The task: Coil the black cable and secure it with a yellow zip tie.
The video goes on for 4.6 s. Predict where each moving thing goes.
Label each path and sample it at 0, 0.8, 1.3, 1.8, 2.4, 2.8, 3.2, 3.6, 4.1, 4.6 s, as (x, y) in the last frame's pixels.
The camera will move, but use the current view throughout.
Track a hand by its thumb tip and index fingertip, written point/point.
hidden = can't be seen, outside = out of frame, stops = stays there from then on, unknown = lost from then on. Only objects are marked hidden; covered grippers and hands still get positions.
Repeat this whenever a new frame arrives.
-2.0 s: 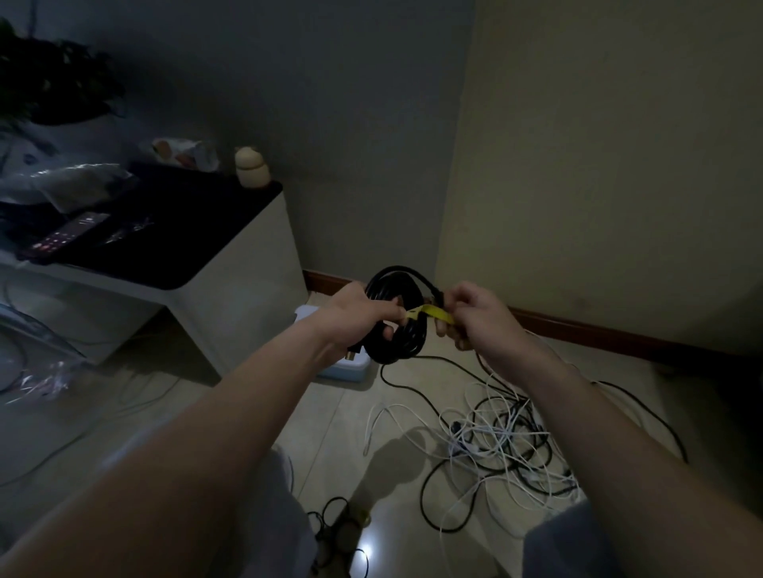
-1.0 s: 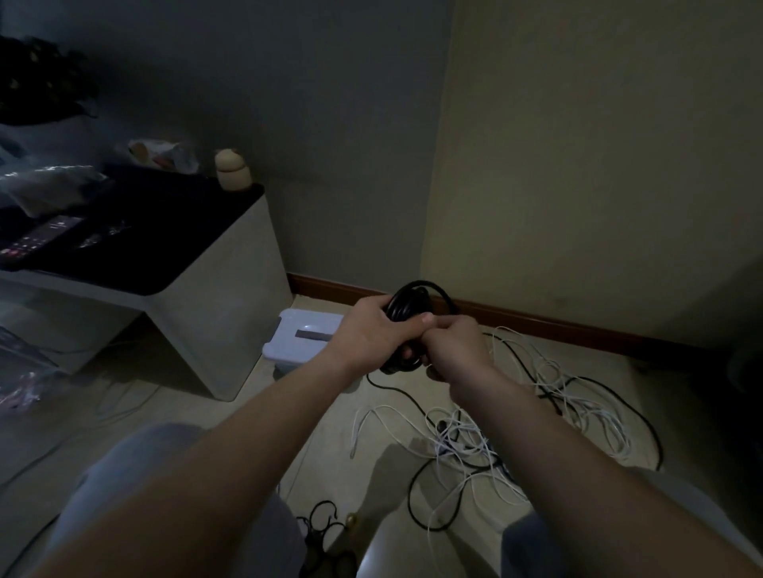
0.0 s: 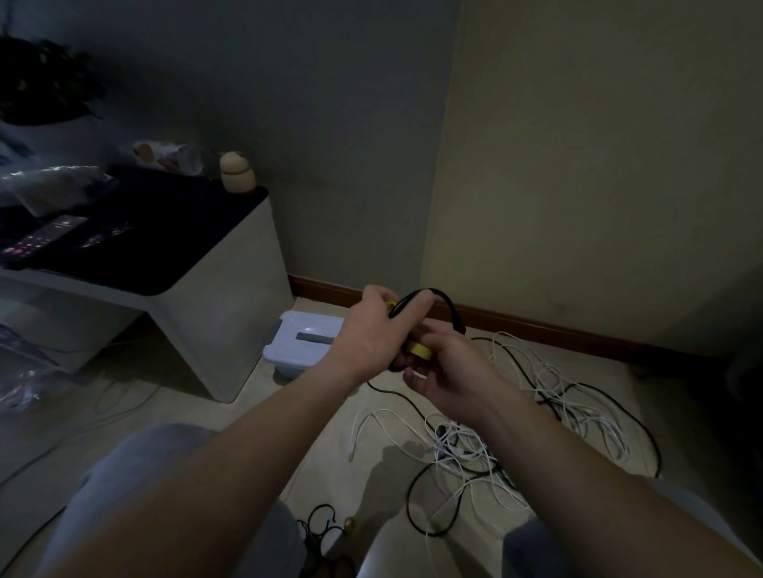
coiled black cable: (417, 324) (422, 325) (409, 332) (413, 337) (404, 343) (397, 356) (401, 369) (424, 376) (427, 382) (419, 379)
yellow cable tie: (418, 349) (427, 347) (431, 344) (439, 342) (423, 346) (425, 346) (415, 317) (431, 303) (423, 304) (420, 322)
left hand: (421, 289)/(398, 297) (414, 298)/(405, 298) (409, 297)/(402, 294) (431, 323)/(410, 302) (414, 311)/(393, 303) (410, 317)/(389, 307) (415, 325)/(399, 316) (425, 337)/(415, 327) (433, 346)/(416, 341) (431, 355)/(404, 325)
right hand: (407, 342)/(393, 324) (416, 336)/(398, 312) (418, 330)/(408, 323) (423, 334)/(417, 326) (412, 334)/(403, 330) (417, 331)/(413, 328) (419, 345)/(412, 336) (428, 323)/(427, 319) (422, 318)/(421, 318) (417, 333)/(415, 331)

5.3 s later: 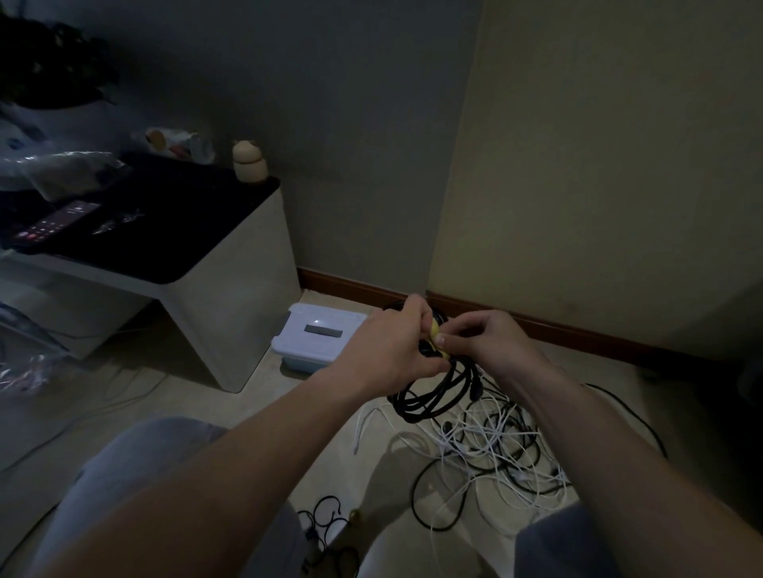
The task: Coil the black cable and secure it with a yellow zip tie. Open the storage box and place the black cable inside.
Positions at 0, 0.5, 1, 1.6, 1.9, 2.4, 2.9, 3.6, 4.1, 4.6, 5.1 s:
coiled black cable: (434, 379) (436, 377) (432, 380) (421, 401) (429, 409) (431, 411) (430, 384) (420, 347) (403, 344) (393, 361) (393, 360)
yellow cable tie: (436, 335) (437, 343) (434, 343) (438, 369) (449, 370) hidden hidden hidden hidden hidden hidden
left hand: (451, 363)/(426, 330) (452, 363)/(429, 329) (449, 360)/(428, 325) (446, 383)/(440, 346) (456, 389)/(447, 347) (437, 356)/(418, 333) (434, 359)/(411, 322) (424, 308)/(403, 342) (390, 300)/(391, 323) (349, 348)/(346, 345) (358, 359)/(355, 337)
right hand: (430, 343)/(434, 337) (433, 342)/(434, 333) (434, 340)/(422, 327) (441, 367)/(427, 364) (448, 403)/(438, 368) (410, 382)/(428, 372) (420, 357)/(431, 358) (410, 328)/(419, 336) (401, 330)/(404, 332) (391, 347)/(397, 354) (391, 348)/(400, 357)

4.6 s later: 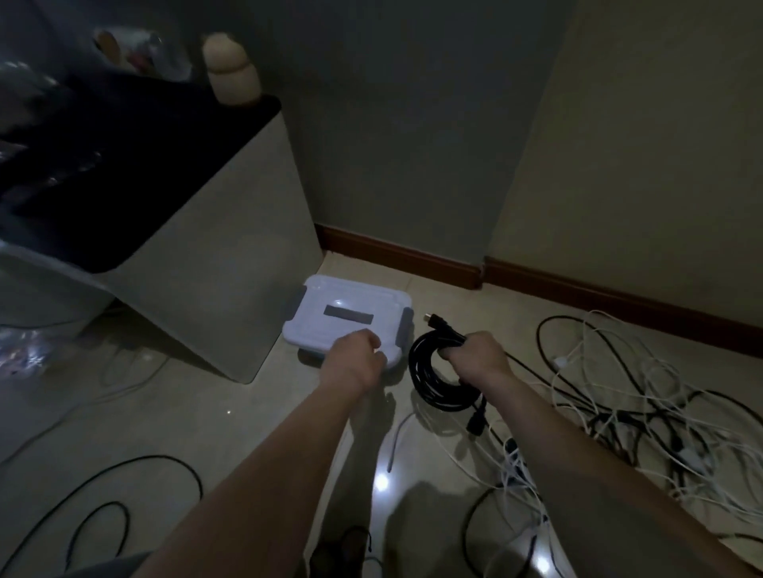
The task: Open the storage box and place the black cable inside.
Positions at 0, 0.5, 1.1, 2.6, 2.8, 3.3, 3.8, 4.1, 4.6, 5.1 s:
coiled black cable: (444, 371) (440, 355) (418, 344) (369, 321) (372, 335) (398, 347) (448, 323) (464, 323) (406, 310) (350, 358)
white box lid with gray handle: (348, 316) (348, 316) (348, 316) (351, 321) (353, 325) (366, 346) (365, 339) (364, 325) (284, 321) (270, 324)
left hand: (382, 352)/(378, 344) (394, 354)/(389, 324) (405, 355)/(393, 335) (321, 321)/(320, 315) (308, 330)/(295, 330) (300, 365)/(302, 366) (361, 340)/(359, 328) (346, 333)/(345, 323) (287, 328)/(283, 318) (278, 332)/(276, 321)
right hand: (442, 350)/(451, 362) (437, 340)/(448, 350) (392, 321)/(407, 346) (387, 282)/(375, 309) (382, 299)/(380, 322) (410, 306)/(406, 338) (475, 291)/(459, 321) (498, 296)/(475, 321) (429, 279)/(409, 308) (360, 318)/(374, 346)

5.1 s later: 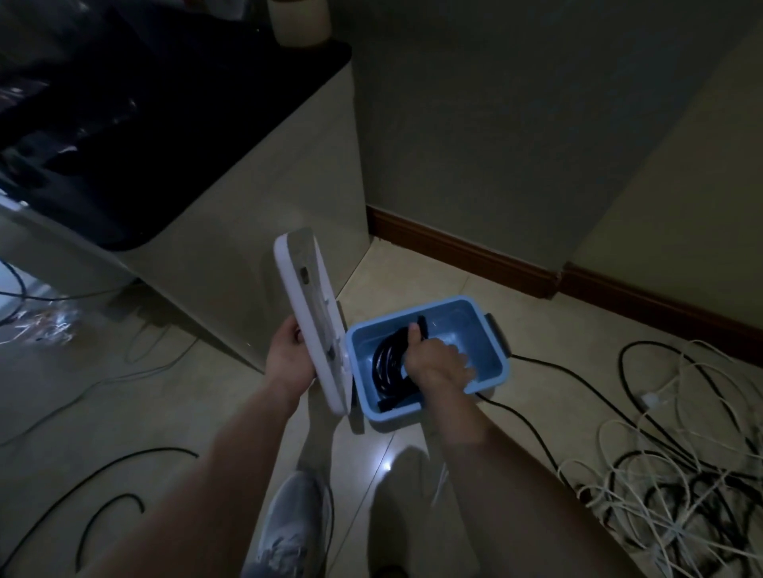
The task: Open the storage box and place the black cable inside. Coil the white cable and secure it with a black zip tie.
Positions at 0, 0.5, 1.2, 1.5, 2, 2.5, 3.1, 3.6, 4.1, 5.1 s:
coiled black cable: (397, 367) (404, 376) (431, 370) (430, 372) (434, 365) (434, 365) (434, 365) (427, 339) (423, 358) (437, 374)
yellow cable tie: hidden hidden hidden hidden hidden hidden hidden (453, 358) (443, 376) (449, 393)
white box lid with gray handle: (314, 322) (314, 320) (317, 317) (319, 316) (325, 312) (435, 327) (623, 344) (483, 385) (437, 412) (433, 431)
blue storage box: (426, 358) (426, 358) (426, 358) (426, 358) (426, 358) (426, 358) (425, 359) (401, 326) (397, 343) (401, 345)
left hand: (323, 333)/(321, 320) (319, 328)/(319, 317) (324, 325)/(322, 312) (323, 323)/(323, 312) (332, 321)/(331, 315) (420, 366)/(423, 363) (453, 395)/(459, 380) (407, 374)/(424, 358) (398, 392)/(413, 383) (518, 538)/(519, 505)
right hand: (417, 324)/(427, 355) (405, 356)/(425, 362) (424, 389)/(454, 376) (437, 391)/(459, 376) (424, 334)/(437, 358) (507, 379)/(506, 369) (667, 382)/(683, 380) (530, 379)/(536, 374) (478, 395)/(463, 387) (688, 562)/(663, 537)

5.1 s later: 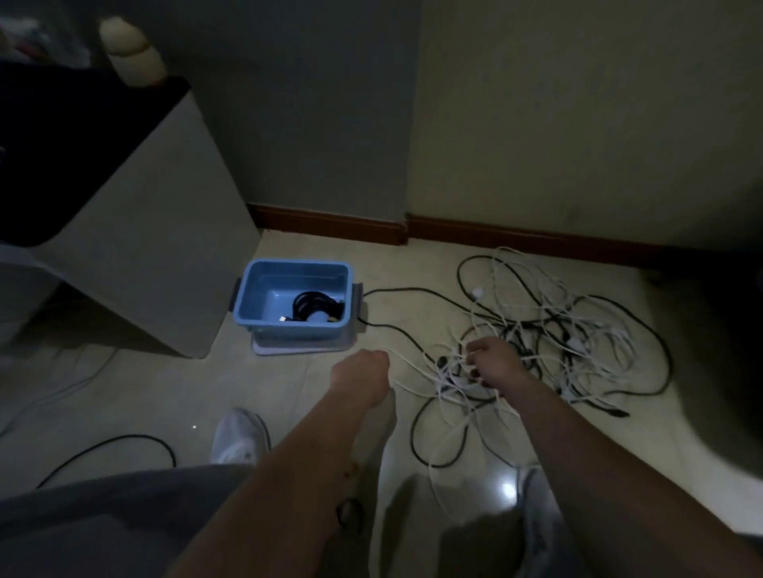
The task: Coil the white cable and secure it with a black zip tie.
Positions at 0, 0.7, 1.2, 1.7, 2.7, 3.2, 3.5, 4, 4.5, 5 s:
white cable: (536, 352) (536, 352) (545, 357) (529, 338) (422, 223) (404, 254) (402, 235) (386, 232) (337, 218) (368, 246)
left hand: (377, 378)/(380, 363) (456, 396)/(462, 383) (503, 342)/(505, 333) (511, 326)/(514, 299) (449, 174)/(466, 229) (426, 206)/(440, 254) (416, 197)/(443, 225) (406, 180)/(431, 187) (326, 145)/(348, 130) (390, 195)/(419, 197)
right hand: (474, 359)/(464, 353) (531, 387)/(544, 375) (562, 355)/(580, 348) (543, 320)/(550, 328) (486, 177)/(490, 194) (425, 214)/(468, 237) (462, 217)/(462, 231) (455, 248)/(456, 265) (458, 274)/(450, 269) (441, 274)/(417, 269)

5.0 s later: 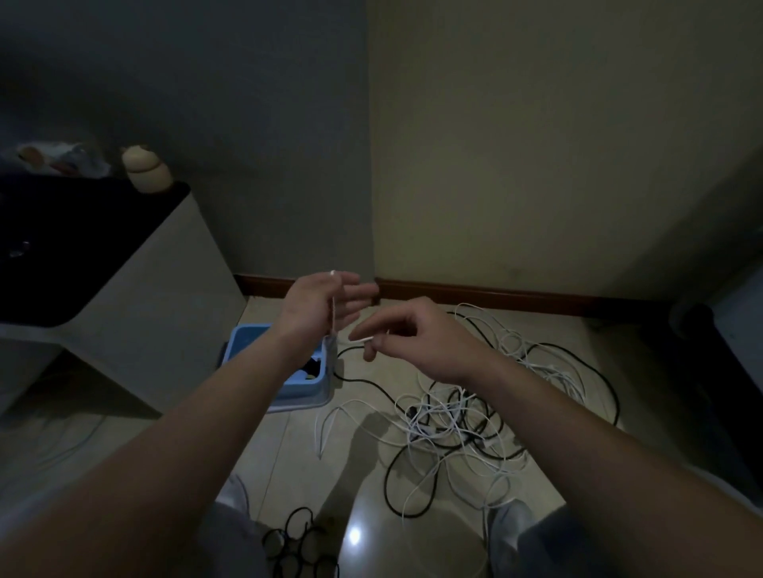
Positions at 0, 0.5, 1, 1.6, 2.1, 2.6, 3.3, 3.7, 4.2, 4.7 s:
white cable: (334, 313) (369, 330) (361, 323) (329, 316) (334, 309) (362, 340) (327, 309) (323, 311) (356, 356) (349, 338)
left hand: (339, 280)/(361, 281) (380, 301)/(407, 331) (368, 288)/(374, 299) (328, 278)/(344, 268) (346, 297)/(357, 297) (381, 310)/(397, 342) (327, 270)/(337, 268) (320, 269)/(342, 274) (375, 296)/(401, 359) (373, 304)/(382, 326)
right hand: (372, 338)/(353, 336) (401, 293)/(419, 294) (398, 305)/(404, 324) (363, 369)/(341, 346) (371, 351)/(351, 351) (384, 310)/(411, 311) (378, 345)/(378, 353) (363, 358)/(340, 344) (367, 338)/(418, 319) (401, 308)/(403, 318)

